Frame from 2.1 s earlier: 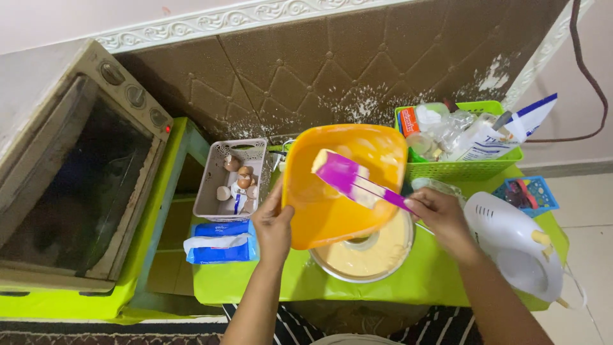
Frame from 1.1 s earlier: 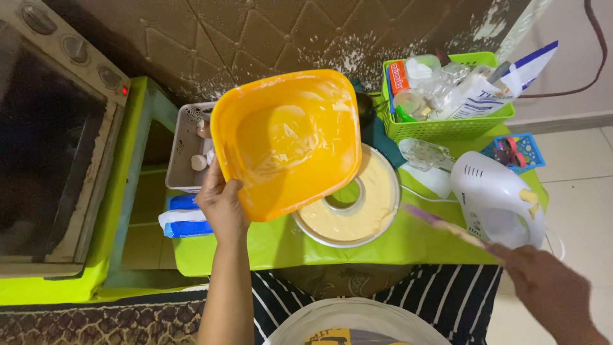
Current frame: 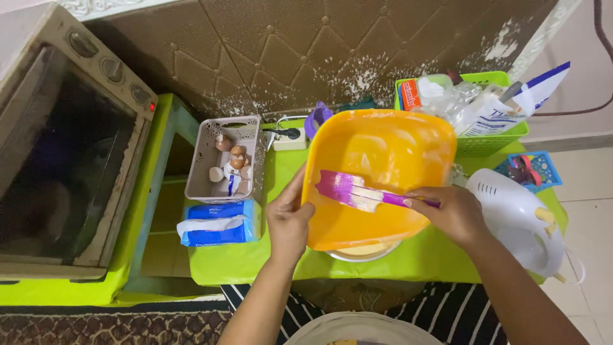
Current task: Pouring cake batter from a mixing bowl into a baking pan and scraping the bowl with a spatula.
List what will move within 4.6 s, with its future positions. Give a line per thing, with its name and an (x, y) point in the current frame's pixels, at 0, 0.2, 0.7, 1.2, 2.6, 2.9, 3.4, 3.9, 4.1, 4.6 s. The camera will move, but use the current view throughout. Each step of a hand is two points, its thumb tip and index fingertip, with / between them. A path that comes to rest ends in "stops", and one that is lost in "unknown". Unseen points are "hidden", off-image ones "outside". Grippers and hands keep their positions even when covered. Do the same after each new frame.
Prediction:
orange plastic mixing bowl: (377, 177) (375, 179) (374, 177) (376, 180) (291, 155) (287, 151) (319, 164) (341, 168) (350, 171) (368, 178)
purple spatula: (372, 195) (368, 189) (377, 200) (366, 194) (429, 252) (450, 265) (413, 184) (391, 171) (391, 165) (364, 171)
left hand: (315, 212)/(308, 164) (314, 211)/(312, 168) (300, 210)/(293, 170) (305, 212)/(304, 172) (250, 208)/(228, 169) (244, 204)/(221, 166) (280, 213)/(261, 173) (310, 221)/(296, 175) (315, 222)/(304, 174) (320, 222)/(307, 176)
right hand: (414, 206)/(411, 199) (410, 199)/(408, 192) (423, 201)/(419, 198) (407, 199)/(403, 195) (475, 292)/(452, 267) (500, 304)/(477, 282) (443, 237)/(438, 210) (409, 219)/(407, 199) (406, 214)/(404, 195) (394, 214)/(389, 195)

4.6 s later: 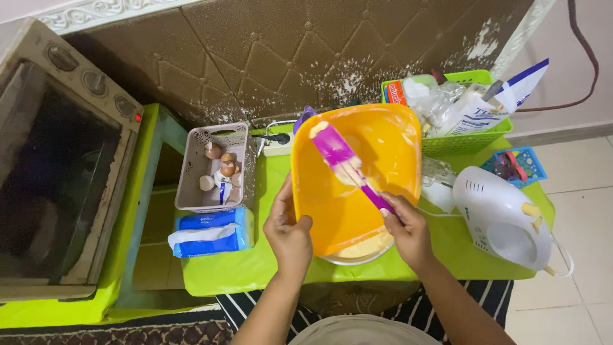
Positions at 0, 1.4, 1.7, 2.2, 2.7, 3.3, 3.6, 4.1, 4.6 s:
orange plastic mixing bowl: (355, 177) (278, 157) (287, 158) (342, 180) (364, 188) (333, 167) (333, 167) (357, 184) (348, 180)
purple spatula: (352, 171) (429, 252) (459, 239) (403, 167) (358, 191) (391, 188) (371, 199) (350, 193) (408, 187)
left hand: (310, 223)/(294, 178) (240, 213)/(216, 175) (246, 213)/(223, 173) (281, 226)/(273, 181) (296, 227)/(296, 179) (283, 222)/(266, 172) (284, 219)/(266, 169) (305, 228)/(295, 175) (286, 222)/(277, 172)
right hand: (384, 212)/(379, 193) (476, 287)/(453, 264) (524, 273)/(516, 264) (444, 175)/(454, 176) (402, 184)/(403, 179) (427, 196)/(433, 192) (411, 206)/(412, 201) (388, 203)/(392, 207) (447, 194)/(455, 192)

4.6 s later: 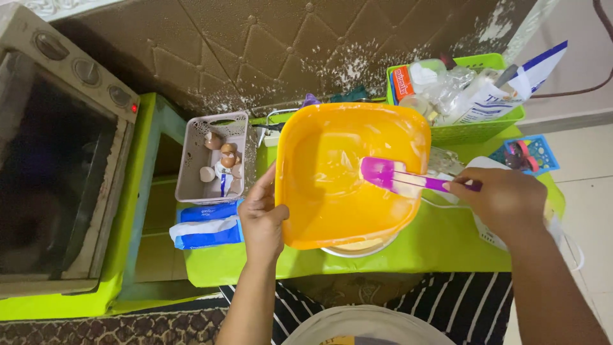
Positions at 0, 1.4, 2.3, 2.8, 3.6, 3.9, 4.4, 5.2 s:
orange plastic mixing bowl: (351, 174) (372, 174) (379, 188) (306, 167) (279, 160) (282, 160) (285, 157) (296, 161)
purple spatula: (414, 180) (374, 164) (387, 161) (409, 188) (458, 252) (444, 214) (423, 246) (386, 231)
left hand: (287, 217)/(277, 166) (314, 221)/(293, 168) (310, 225)/(302, 174) (260, 218)/(239, 171) (240, 215)/(213, 174) (242, 216)/(216, 176) (241, 215)/(217, 175) (252, 212)/(227, 176)
right hand: (454, 189)/(462, 186) (413, 191)/(417, 190) (432, 186)/(436, 174) (452, 219)/(452, 209) (509, 285)/(492, 269) (483, 242)/(483, 232) (462, 276)/(459, 264) (426, 258)/(424, 245)

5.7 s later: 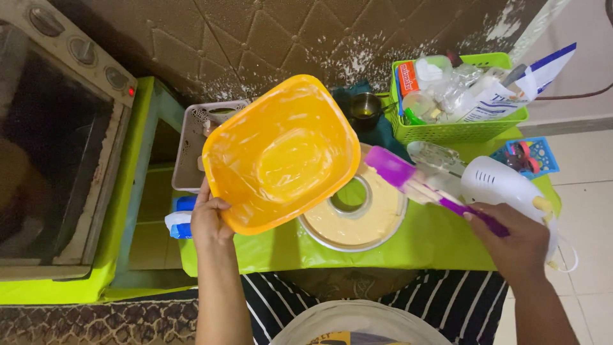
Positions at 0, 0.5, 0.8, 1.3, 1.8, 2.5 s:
orange plastic mixing bowl: (282, 155) (286, 154) (328, 158) (337, 155) (354, 150) (274, 144)
purple spatula: (429, 190) (437, 185) (408, 146) (389, 160) (350, 199) (392, 216)
left hand: (225, 207)/(214, 174) (236, 204)/(217, 166) (265, 203)/(255, 152) (271, 199)/(276, 146) (289, 190)/(285, 138) (231, 197)/(209, 168)
right hand: (471, 222)/(476, 206) (479, 220)/(484, 206) (467, 165)/(467, 157) (437, 187)/(439, 179) (388, 223)/(386, 219) (433, 246)/(428, 233)

